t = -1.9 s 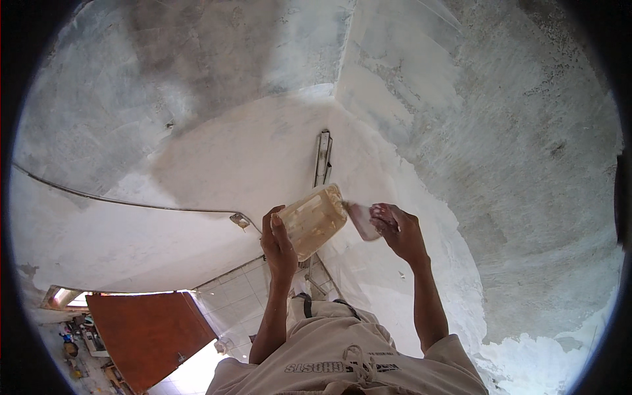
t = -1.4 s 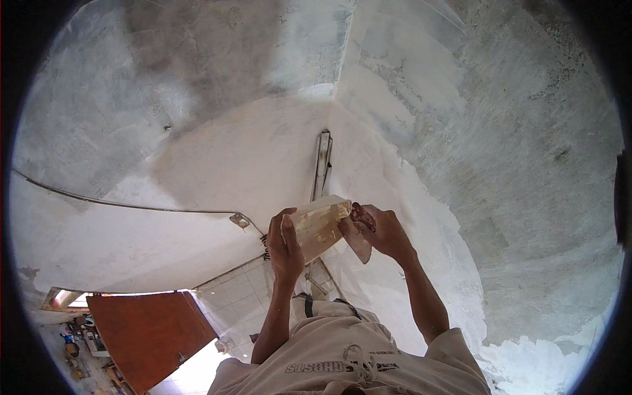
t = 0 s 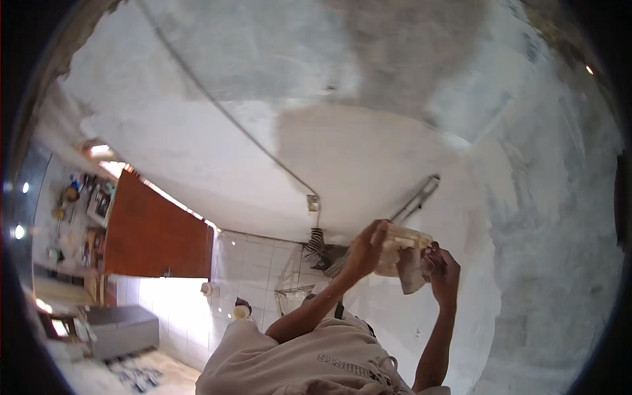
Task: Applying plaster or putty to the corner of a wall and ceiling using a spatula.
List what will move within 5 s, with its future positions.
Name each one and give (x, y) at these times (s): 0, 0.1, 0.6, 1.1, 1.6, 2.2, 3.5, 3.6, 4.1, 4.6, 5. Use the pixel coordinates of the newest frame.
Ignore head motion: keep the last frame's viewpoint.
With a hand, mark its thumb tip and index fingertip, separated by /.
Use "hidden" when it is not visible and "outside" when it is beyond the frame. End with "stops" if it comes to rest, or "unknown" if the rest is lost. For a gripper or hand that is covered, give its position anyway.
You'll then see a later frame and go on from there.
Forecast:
plastic putty container: (397, 247) (400, 248) (403, 258) (406, 259) (406, 260) (421, 264) (411, 253) (411, 254) (415, 257) (407, 266) (427, 272)
red-handled putty spatula: (415, 269) (413, 269) (423, 272) (429, 271) (403, 274) (459, 258) (490, 138) (494, 145) (515, 198) (486, 153) (514, 273)
left hand: (383, 226)/(385, 225) (385, 228)/(387, 226) (393, 233)/(395, 232) (392, 225)/(398, 234) (392, 227)/(397, 238) (407, 228)/(413, 239) (387, 228)/(397, 235) (386, 228)/(397, 235) (391, 231)/(402, 237) (385, 243)/(395, 248) (408, 242)/(417, 252)
right hand: (426, 259)/(426, 252) (420, 262)/(424, 255) (431, 268)/(432, 256) (438, 270)/(443, 255) (412, 280)/(409, 262) (472, 255)/(472, 247) (496, 139)/(489, 136) (500, 146)/(494, 142) (523, 201)/(515, 195) (491, 154)/(487, 152) (512, 286)/(510, 280)

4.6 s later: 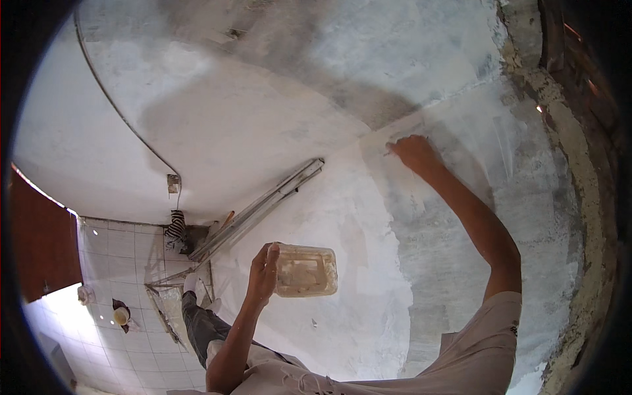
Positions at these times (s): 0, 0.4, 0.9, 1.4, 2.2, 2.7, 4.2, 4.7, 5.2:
plastic putty container: (304, 271) (331, 277) (322, 290) (339, 294) (346, 296) (345, 294) (353, 211) (354, 202) (332, 186)
red-handled putty spatula: (392, 148) (423, 270) (434, 152) (473, 278) (459, 333) (517, 320) (517, 296) (501, 326) (482, 312)
left hand: (275, 246)/(285, 249) (305, 246)/(314, 254) (298, 261)/(306, 266) (322, 262)/(323, 270) (340, 264)/(340, 267) (343, 258)/(344, 262) (368, 160)/(366, 173) (376, 158)/(367, 171) (366, 147)/(358, 154)
right hand: (399, 151)/(393, 147) (423, 282)/(419, 277) (443, 155)/(438, 150) (454, 302)/(458, 298) (437, 347)/(452, 335) (497, 326)/(515, 312) (503, 317)/(520, 301) (493, 334)/(506, 323) (472, 325)/(486, 317)

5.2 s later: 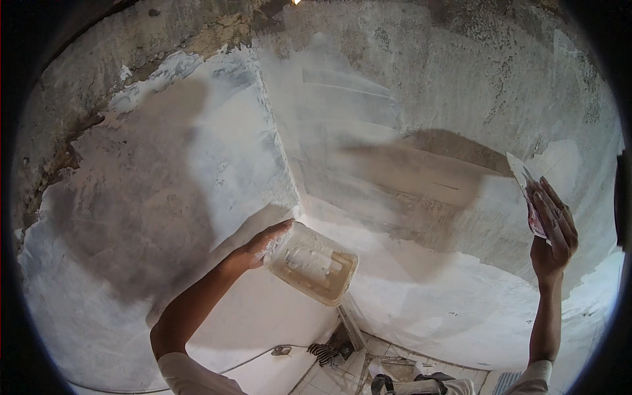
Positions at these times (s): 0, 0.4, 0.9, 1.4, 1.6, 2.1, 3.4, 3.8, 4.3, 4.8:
plastic putty container: (311, 264) (325, 251) (337, 260) (273, 249) (279, 247) (289, 232) (221, 294) (248, 392) outside outside
red-handled putty spatula: (526, 190) (472, 197) (350, 74) (322, 110) (359, 30) (484, 153) (312, 321) (197, 283) (174, 296) (172, 302)
left hand: (287, 221)/(298, 220) (298, 213)/(313, 223) (303, 220)/(321, 233) (247, 208)/(265, 213) (247, 200)/(261, 203) (253, 188)/(274, 192) (178, 327)/(185, 300) outside outside outside
right hand: (533, 213)/(535, 193) (480, 220)/(481, 199) (369, 97)/(355, 77) (351, 133)/(336, 123) (367, 41)/(364, 28) (500, 171)/(492, 151) (316, 313)/(313, 311) (226, 289)/(213, 278) (186, 303)/(169, 299) (185, 311)/(172, 309)

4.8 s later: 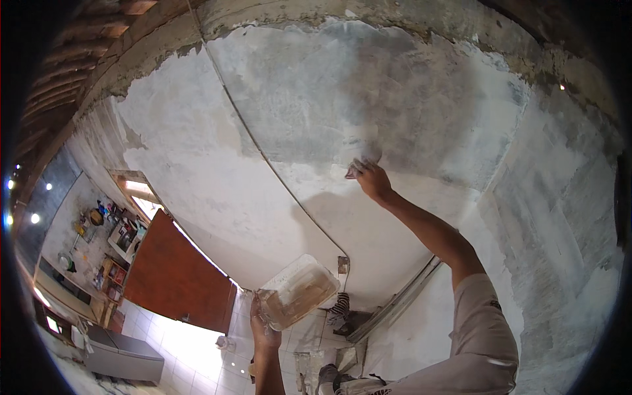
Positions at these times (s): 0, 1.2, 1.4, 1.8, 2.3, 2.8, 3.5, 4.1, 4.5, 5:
plastic putty container: (296, 292) (305, 280) (305, 280) (296, 285) (282, 296) (278, 297) (284, 300) (291, 299) stops
red-handled putty spatula: (359, 163) (354, 136) (358, 154) (374, 130) (387, 142) (375, 185) (347, 155) (342, 156) (365, 122) (387, 124)
left hand: (254, 299)/(267, 289) (267, 282)/(280, 274) (267, 281)/(281, 274) (259, 287)/(272, 280) (247, 299)/(261, 292) (242, 302)/(257, 294) (247, 303)/(264, 296) (255, 303)/(273, 296) (260, 307)/(275, 301) (262, 305)/(277, 300)
right hand: (360, 176)/(353, 166) (359, 148)/(352, 138) (360, 167)/(355, 156) (381, 144)/(372, 132) (392, 161)/(386, 144) (381, 203)/(376, 186) (354, 172)/(346, 155) (346, 175)/(339, 159) (374, 143)/(364, 125) (395, 148)/(387, 129)

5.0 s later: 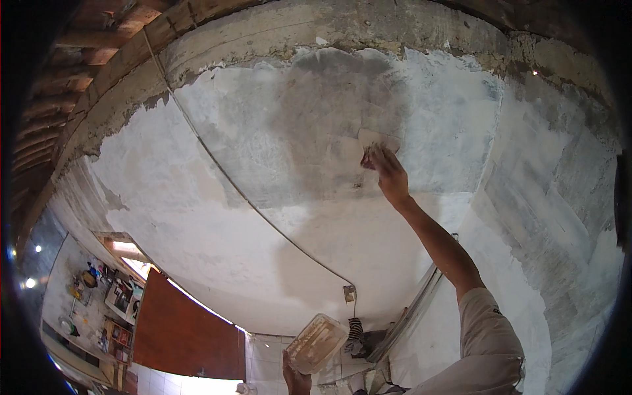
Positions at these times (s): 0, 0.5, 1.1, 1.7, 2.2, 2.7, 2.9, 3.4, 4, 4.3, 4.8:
plastic putty container: (316, 344) (322, 340) (395, 339) (365, 344) (376, 344) (371, 339) (375, 339) (365, 339) (361, 336) (358, 336) (355, 342)
red-handled putty spatula: (373, 148) (381, 237) (527, 165) (490, 173) (489, 202) (506, 110) (515, 113) (497, 156) (486, 198) (481, 210) (469, 233)
left hand: (283, 353)/(297, 344) (286, 348)/(300, 339) (345, 337)/(355, 333) (330, 346)/(341, 340) (343, 346)/(352, 342) (338, 338)/(348, 335) (342, 337)/(353, 333) (336, 334)/(348, 333) (331, 337)/(341, 332) (324, 341)/(334, 334) (322, 346)/(333, 341)
right hand: (385, 170)/(375, 154) (393, 243)/(381, 233) (498, 170)/(500, 158) (487, 186)/(487, 176) (485, 211)/(487, 200) (513, 127)/(511, 124) (514, 124)/(511, 112) (495, 170)/(492, 162) (486, 206)/(488, 196) (474, 221)/(476, 214) (460, 247)/(462, 243)

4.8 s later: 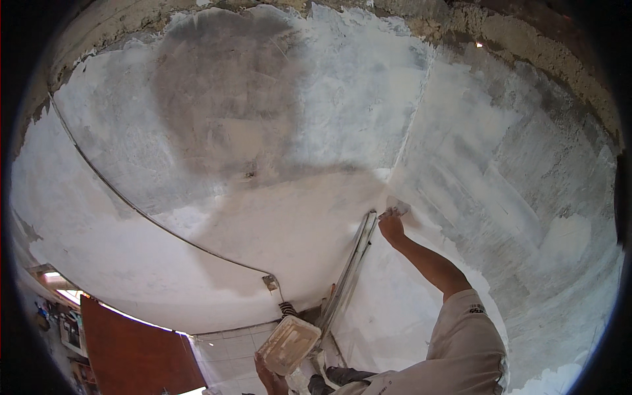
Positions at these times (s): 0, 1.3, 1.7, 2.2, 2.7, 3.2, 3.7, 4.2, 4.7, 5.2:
plastic putty container: (289, 345) (326, 320) (326, 324) (353, 306) (351, 306) (356, 310) (377, 307) (391, 300) (377, 307) (392, 310)
red-handled putty spatula: (393, 210) (448, 225) (431, 185) (404, 211) (458, 128) (505, 110) (434, 257) (461, 193) (421, 272) (407, 307)
left hand: (257, 356)/(267, 347) (290, 320)/(298, 313) (292, 324)/(302, 318) (312, 305)/(321, 299) (314, 303)/(323, 298) (318, 306)/(329, 299) (339, 300)/(348, 296) (355, 292)/(364, 288) (340, 295)/(350, 296) (366, 284)/(373, 289)
right hand: (384, 225)/(387, 221) (445, 234)/(447, 222) (435, 201)/(424, 186) (396, 222)/(398, 218) (455, 140)/(455, 126) (505, 151)/(500, 137) (439, 266)/(425, 254) (456, 212)/(455, 194) (441, 270)/(433, 262) (420, 313)/(417, 303)

